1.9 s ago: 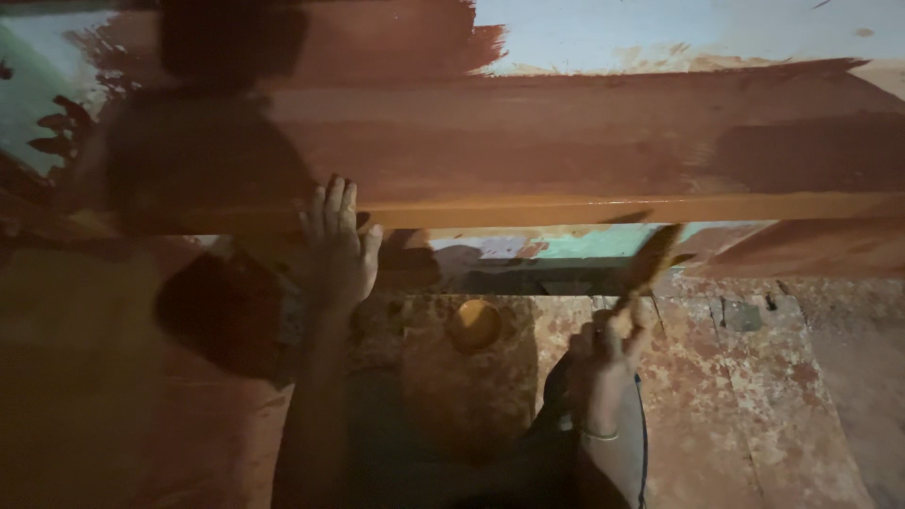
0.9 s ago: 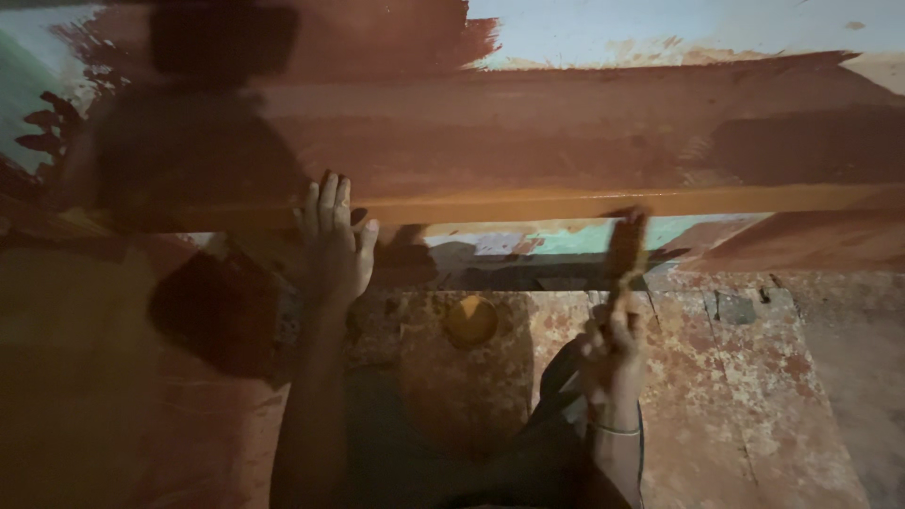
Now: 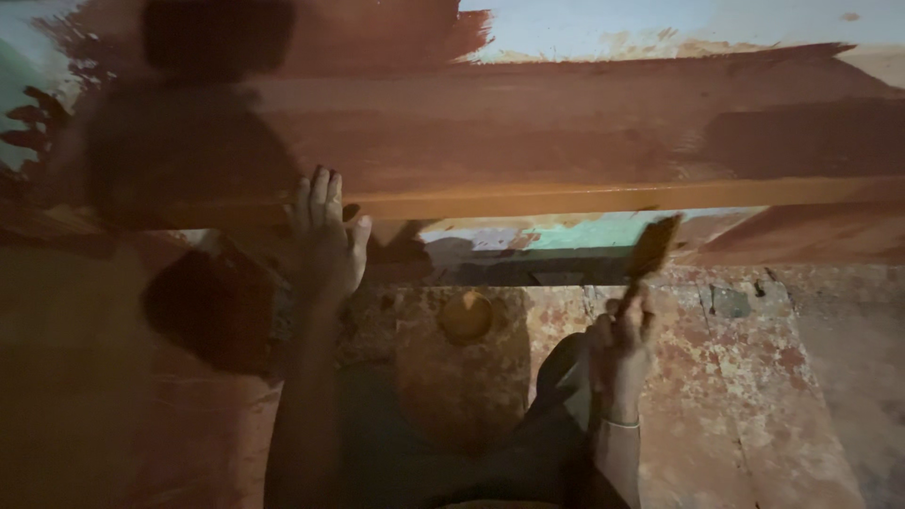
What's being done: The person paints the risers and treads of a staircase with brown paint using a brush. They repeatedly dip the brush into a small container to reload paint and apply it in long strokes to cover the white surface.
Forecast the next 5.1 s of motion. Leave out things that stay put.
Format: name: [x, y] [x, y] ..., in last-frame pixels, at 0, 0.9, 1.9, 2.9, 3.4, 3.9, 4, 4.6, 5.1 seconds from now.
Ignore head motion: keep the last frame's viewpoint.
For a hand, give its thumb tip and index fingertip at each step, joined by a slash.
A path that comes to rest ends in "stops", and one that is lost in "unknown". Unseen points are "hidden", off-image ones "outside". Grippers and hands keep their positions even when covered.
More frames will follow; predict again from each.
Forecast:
flat paintbrush: [646, 259] [648, 254] [653, 259] [640, 253] [417, 252] [630, 250] [662, 255] [420, 258] [663, 252]
right hand: [630, 306]/[639, 283] [623, 309]/[641, 280] [618, 306]/[637, 283] [593, 310]/[624, 281] [431, 313]/[431, 285] [619, 300]/[618, 286] [641, 293]/[640, 284] [450, 314]/[447, 287] [642, 298]/[648, 277]

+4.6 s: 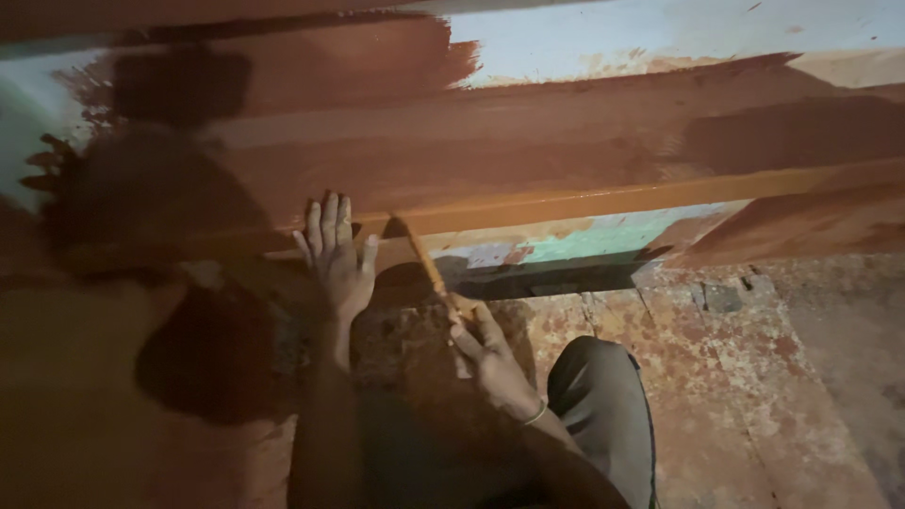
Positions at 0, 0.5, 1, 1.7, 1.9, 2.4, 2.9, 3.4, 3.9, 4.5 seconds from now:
flat paintbrush: [431, 273] [659, 250] [470, 269] [662, 244] [540, 245] [434, 271] [672, 249] [471, 271] [687, 247] [466, 293]
right hand: [464, 324]/[459, 299] [644, 294]/[647, 274] [497, 322]/[491, 296] [639, 293]/[654, 270] [530, 296]/[535, 278] [453, 315]/[446, 299] [655, 291]/[659, 270] [502, 326]/[495, 299] [676, 286]/[673, 271] [488, 331]/[485, 305]

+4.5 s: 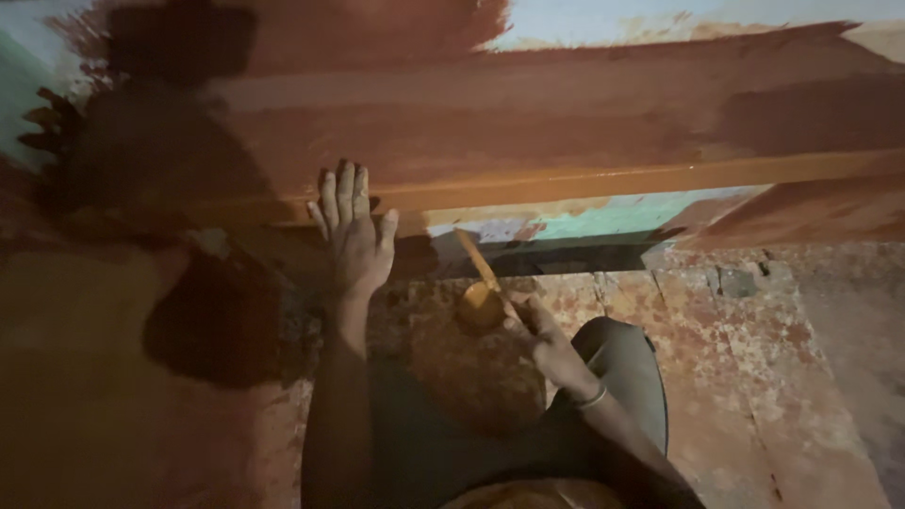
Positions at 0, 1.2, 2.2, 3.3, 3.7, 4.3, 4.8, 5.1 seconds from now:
flat paintbrush: [484, 271] [488, 311] [500, 306] [485, 211] [473, 134] hidden outside outside
left hand: [395, 210]/[361, 165] [488, 309]/[459, 263] [486, 308]/[462, 273] [448, 233]/[414, 193] outside unknown
right hand: [505, 311]/[502, 284] [484, 314]/[469, 298] [493, 309]/[484, 293] [478, 283]/[472, 264] [559, 183]/[527, 177] unknown

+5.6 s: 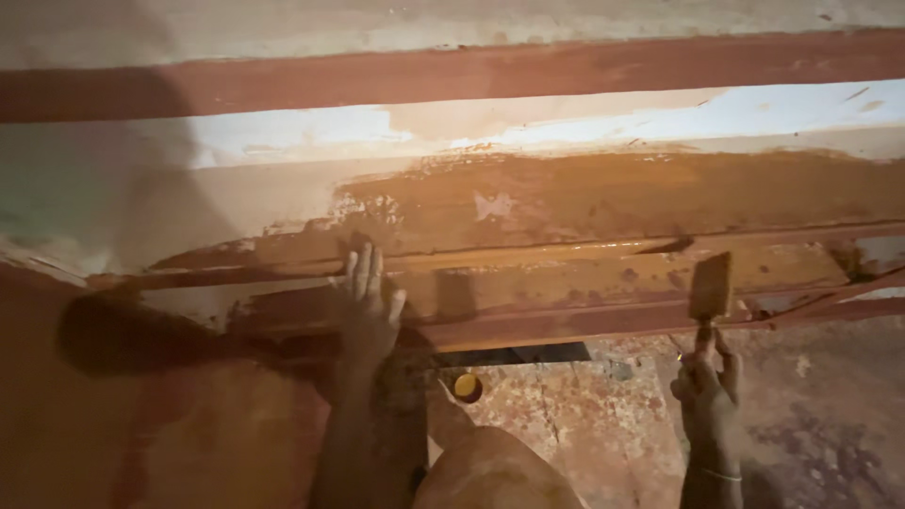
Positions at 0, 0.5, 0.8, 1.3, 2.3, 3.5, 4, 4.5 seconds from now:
flat paintbrush: [708, 300] [495, 312] [617, 276] [688, 269] [390, 293] [535, 291] [424, 280] [467, 285]
left hand: [402, 289]/[377, 249] [401, 281]/[372, 248] [397, 283]/[369, 249] [399, 281]/[365, 249] [316, 277]/[309, 239] [344, 274]/[318, 236] stops
right hand: [684, 362]/[705, 334] [530, 361]/[524, 349] [643, 336]/[631, 321] [683, 327]/[693, 310] [409, 345]/[410, 335] [526, 366]/[528, 349] [418, 353]/[426, 325] [468, 354]/[462, 339]

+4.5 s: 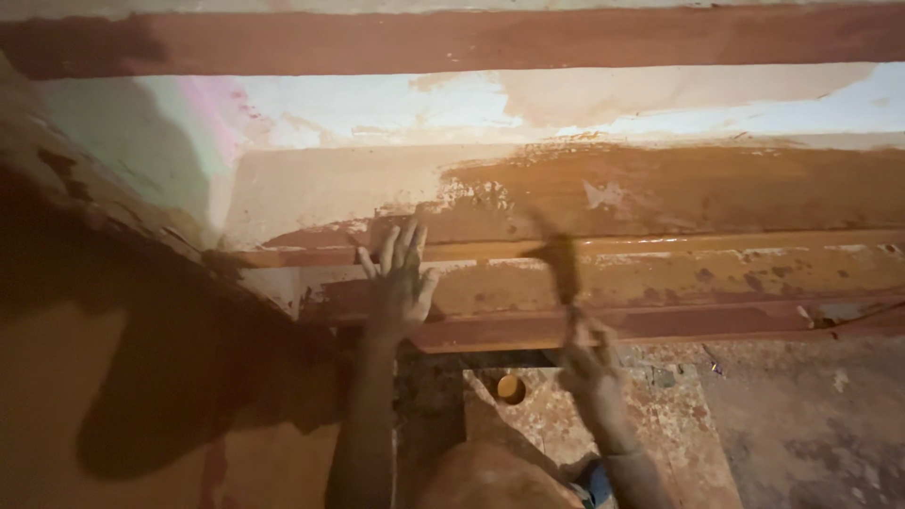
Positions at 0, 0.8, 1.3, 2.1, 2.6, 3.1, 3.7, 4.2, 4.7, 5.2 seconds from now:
flat paintbrush: [567, 283] [422, 312] [625, 283] [560, 281] [679, 285] [538, 287] [647, 287] [489, 313] [471, 335] [460, 335]
left hand: [438, 269]/[420, 229] [406, 254]/[398, 217] [413, 259]/[395, 220] [421, 263]/[404, 223] [426, 260]/[404, 222] [424, 258]/[404, 219] [427, 261]/[406, 222] [448, 285]/[407, 243] [488, 360]/[476, 341] [472, 374]/[461, 356]
right hand: [568, 351]/[564, 336] [435, 361]/[438, 331] [624, 350]/[631, 326] [572, 337]/[569, 317] [654, 331]/[672, 306] [555, 337]/[548, 315] [631, 333]/[633, 318] [512, 367]/[510, 357] [495, 392]/[494, 373] [601, 248]/[592, 216]

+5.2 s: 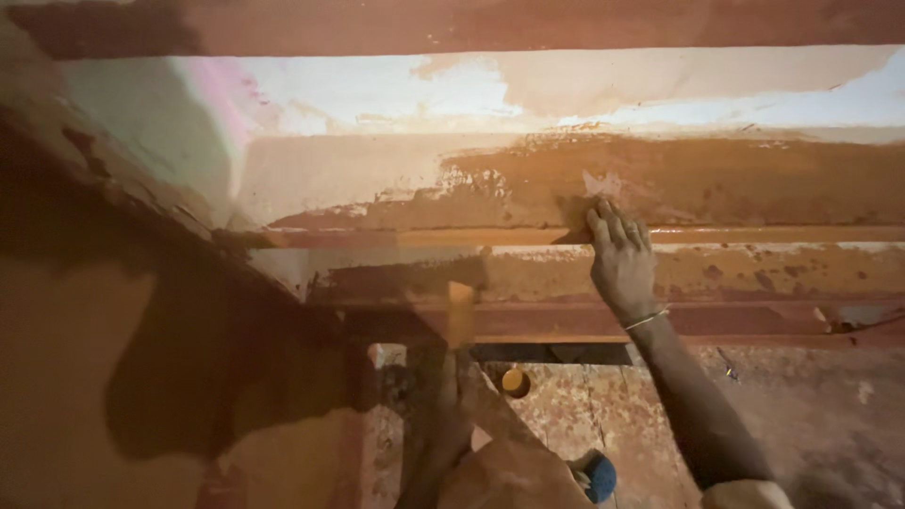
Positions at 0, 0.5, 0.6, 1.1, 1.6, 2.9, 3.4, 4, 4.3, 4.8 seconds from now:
flat paintbrush: [460, 322] [526, 268] [482, 268] [325, 294] [494, 296] [427, 283] [430, 283] [491, 274] [392, 287] [563, 292]
left hand: [470, 360]/[461, 343] [518, 309]/[514, 297] [485, 308]/[478, 295] [351, 316]/[341, 312] [478, 334]/[477, 319] [436, 323]/[429, 308] [441, 307]/[431, 296] [486, 309]/[489, 296] [419, 318]/[408, 304] [541, 325]/[540, 302]
right hand: [600, 240]/[592, 208] [584, 251]/[593, 212] [582, 252]/[593, 210] [580, 253]/[592, 212] [580, 253]/[595, 212] [590, 256]/[594, 212] [588, 257]/[591, 211] [606, 255]/[593, 210] stops

